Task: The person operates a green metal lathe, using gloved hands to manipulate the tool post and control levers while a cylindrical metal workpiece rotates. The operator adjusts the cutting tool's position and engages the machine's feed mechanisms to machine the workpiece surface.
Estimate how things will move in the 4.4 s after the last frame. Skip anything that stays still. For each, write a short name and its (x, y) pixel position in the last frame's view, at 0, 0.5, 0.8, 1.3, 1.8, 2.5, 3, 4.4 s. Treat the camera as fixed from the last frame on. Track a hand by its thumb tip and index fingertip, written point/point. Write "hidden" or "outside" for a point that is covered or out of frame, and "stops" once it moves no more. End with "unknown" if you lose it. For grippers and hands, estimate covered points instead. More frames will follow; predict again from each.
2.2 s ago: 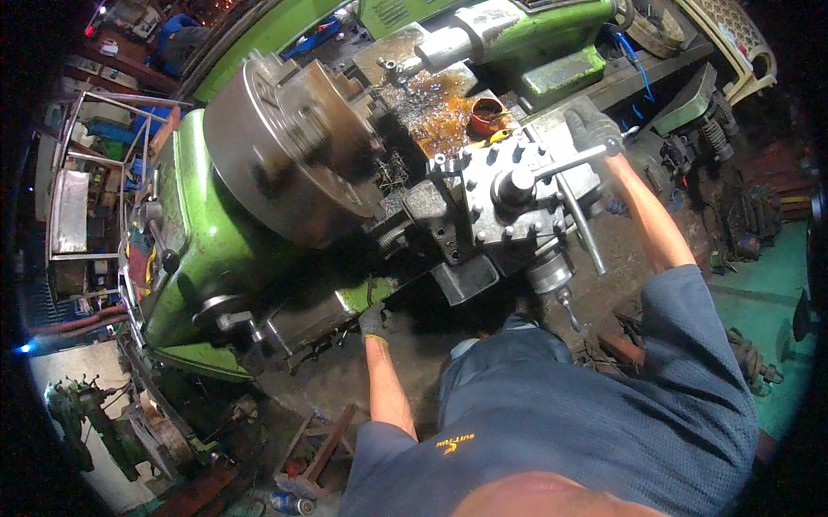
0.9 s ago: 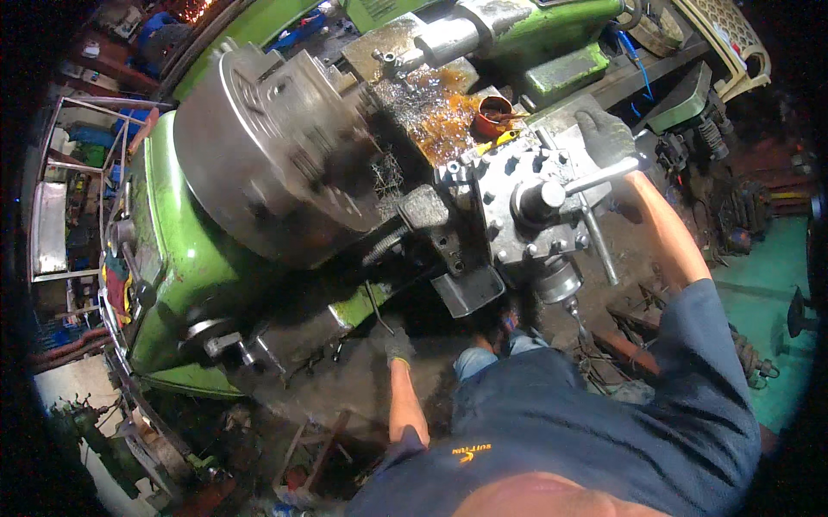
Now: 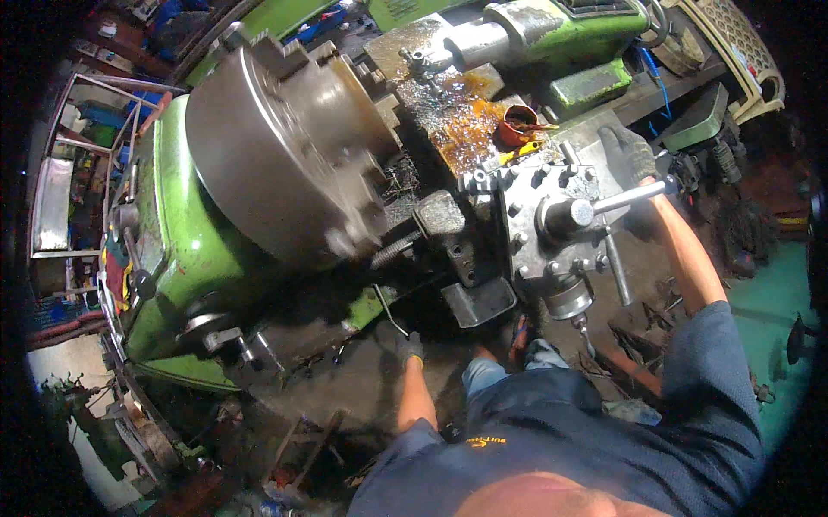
left hand: (413, 332)/(402, 332) (283, 325)/(278, 312) (183, 243)/(181, 224) (176, 204)/(176, 207) (173, 200)/(174, 202) (173, 202)/(172, 202) (173, 205)/(173, 205) (173, 198)/(175, 201)

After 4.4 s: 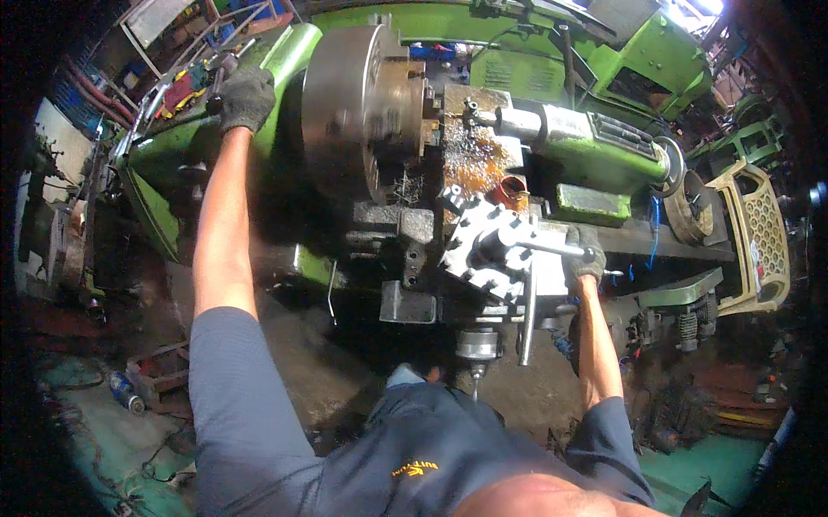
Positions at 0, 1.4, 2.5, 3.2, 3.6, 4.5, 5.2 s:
green lathe tailstock with handwheel: (603, 155) (603, 155) (603, 155) (603, 155) (603, 155) (580, 148) (590, 162)
left hand: (267, 79)/(265, 83) (259, 83)/(257, 87) (264, 72)/(275, 53) (519, 248)/(525, 220) (552, 249)/(540, 245) (586, 245)/(568, 255) (586, 286)/(589, 277)
right hand: (573, 232)/(578, 231) (570, 234)/(574, 237) (573, 234)/(579, 232) (566, 245)/(568, 231) (656, 201)/(660, 196) (664, 158)/(668, 161) (674, 169)/(677, 170)

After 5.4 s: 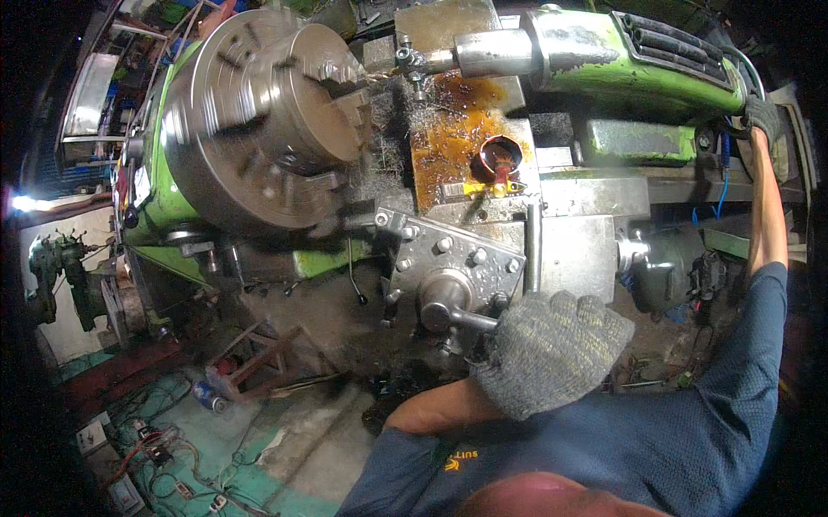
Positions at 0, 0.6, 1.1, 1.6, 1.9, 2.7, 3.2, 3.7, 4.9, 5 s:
blue air blow gun: (724, 145) (724, 145) (724, 145) hidden hidden (719, 131) (491, 79) (481, 74) (427, 74) (439, 63)
green lathe tailstock with handwheel: (637, 70) (626, 58) (625, 60) (636, 63) (609, 69) (662, 67) stops
left hand: (595, 345)/(602, 331) (598, 335)/(603, 324) (579, 347)/(588, 332) (583, 329)/(585, 317) (534, 297)/(528, 292) (547, 266)/(529, 281) (553, 246)/(521, 259) (542, 247)/(517, 255) (520, 265)/(503, 257) (521, 257)/(505, 251)
right hand: (750, 94)/(751, 93) (741, 78)/(746, 78) (737, 76)/(742, 79) (747, 79)/(741, 73) (704, 123)/(708, 117) (700, 153)/(698, 118) (517, 114)/(508, 83) (505, 109)/(479, 62) (445, 110)/(460, 90) (451, 103)/(463, 83)

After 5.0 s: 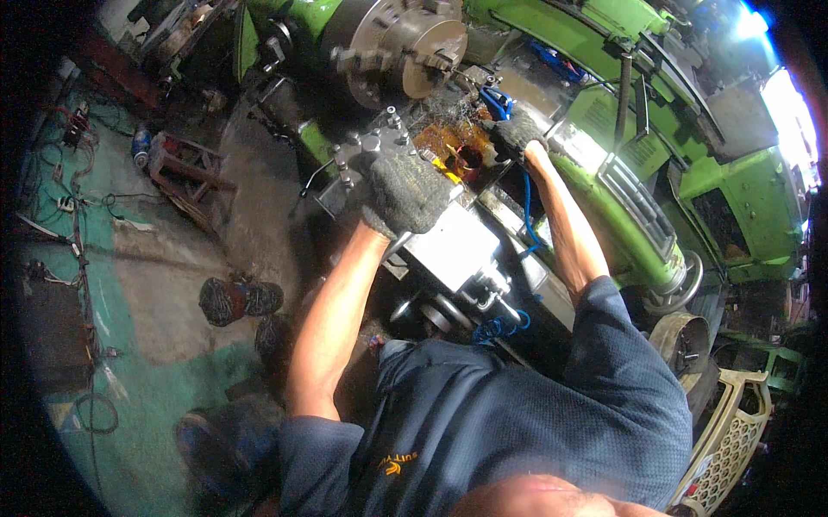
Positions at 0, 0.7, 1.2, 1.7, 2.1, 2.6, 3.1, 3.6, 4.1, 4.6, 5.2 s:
blue air blow gun: (495, 102) (489, 101) (481, 99) (483, 99) (482, 98) (621, 335) (646, 308) (645, 320) (633, 314) stops
small red-handled oil brush: (458, 162) (458, 162) (458, 162) (458, 162) (458, 162) (458, 162) (458, 162) (458, 162) (460, 158) (463, 153) (475, 155)
left hand: (431, 193)/(426, 179) (433, 191)/(425, 180) (437, 190)/(422, 187) (444, 185)/(429, 191) (443, 190)/(422, 195) (440, 192)/(432, 189) (433, 186)/(413, 183) (447, 187)/(447, 185) (446, 214)/(436, 206) (453, 213)/(441, 211) (455, 216)/(439, 214)
right hand: (478, 122)/(496, 125) (476, 122)/(495, 121) (470, 119)/(491, 115) (477, 121)/(482, 125) (474, 120)/(481, 127) (597, 331)/(615, 320) (633, 305)/(645, 312) (632, 315)/(642, 322) (493, 194)/(509, 172) (470, 166)/(472, 156) (485, 167)/(486, 158)

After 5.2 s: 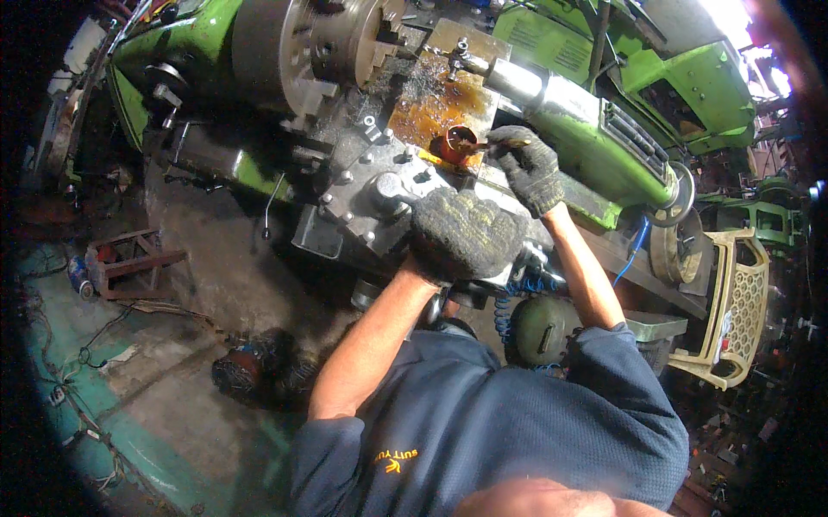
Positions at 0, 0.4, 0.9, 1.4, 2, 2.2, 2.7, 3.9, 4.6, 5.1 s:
small red-handled oil brush: (492, 145) (496, 105) (475, 53) (455, 58) (436, 48) (438, 46) (437, 47) (493, 136) stops
thin bent spindle control lever: (269, 207) (269, 207) (269, 207) (269, 207) (269, 207) (269, 207) (269, 207) (269, 207) (273, 203) (251, 196)
left hand: (508, 227)/(491, 232) (510, 228)/(494, 234) (507, 241)/(509, 230) (511, 238)/(512, 228) (507, 242)/(508, 231) (506, 244)/(507, 235) (506, 247)/(504, 236) (464, 237)/(453, 222) (277, 220)/(277, 225) (250, 211)/(247, 206)
right hand: (498, 151)/(495, 141) (487, 115)/(497, 113) (476, 51)/(486, 52) (456, 67)/(463, 56) (439, 55)/(444, 47) (443, 50)/(447, 43) (441, 49)/(446, 42) (574, 215)/(580, 207) (525, 405)/(532, 409) (563, 314)/(568, 315)

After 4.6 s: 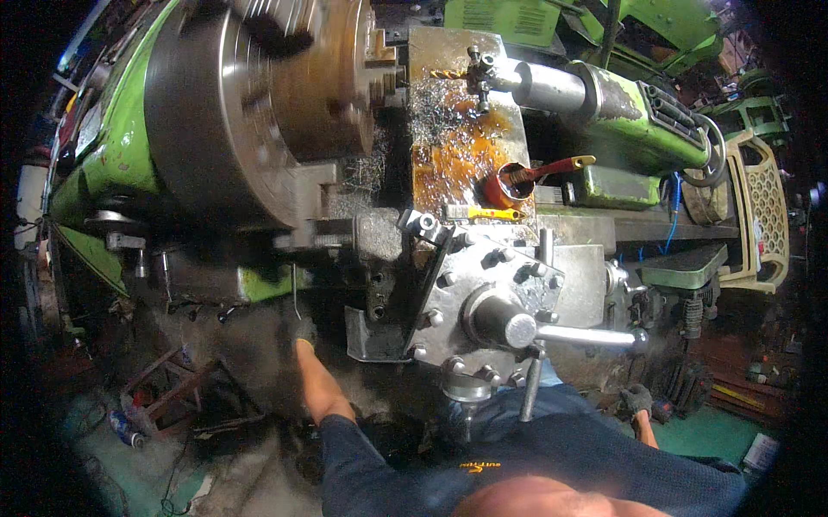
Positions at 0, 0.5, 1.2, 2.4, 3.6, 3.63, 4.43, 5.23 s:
thin bent spindle control lever: (295, 295) (270, 303) hidden (300, 279) hidden hidden hidden hidden
green lathe tailstock with handwheel: (647, 123) (647, 123) (608, 131) (624, 128) (604, 107) (603, 105) (645, 124) (645, 124)
left hand: (307, 311)/(308, 314) (276, 319)/(271, 314) (498, 321)/(459, 289) (504, 346)/(482, 321) (529, 328)/(535, 293) (528, 326)/(536, 290) (533, 322)/(534, 287) (74, 159)/(65, 146)
right hand: (621, 391)/(628, 390) (632, 294)/(635, 291) (644, 163)/(643, 168) (663, 185)/(653, 185) (639, 167)/(640, 167) (639, 169)/(640, 167) (564, 281)/(570, 255) (575, 270)/(586, 245)

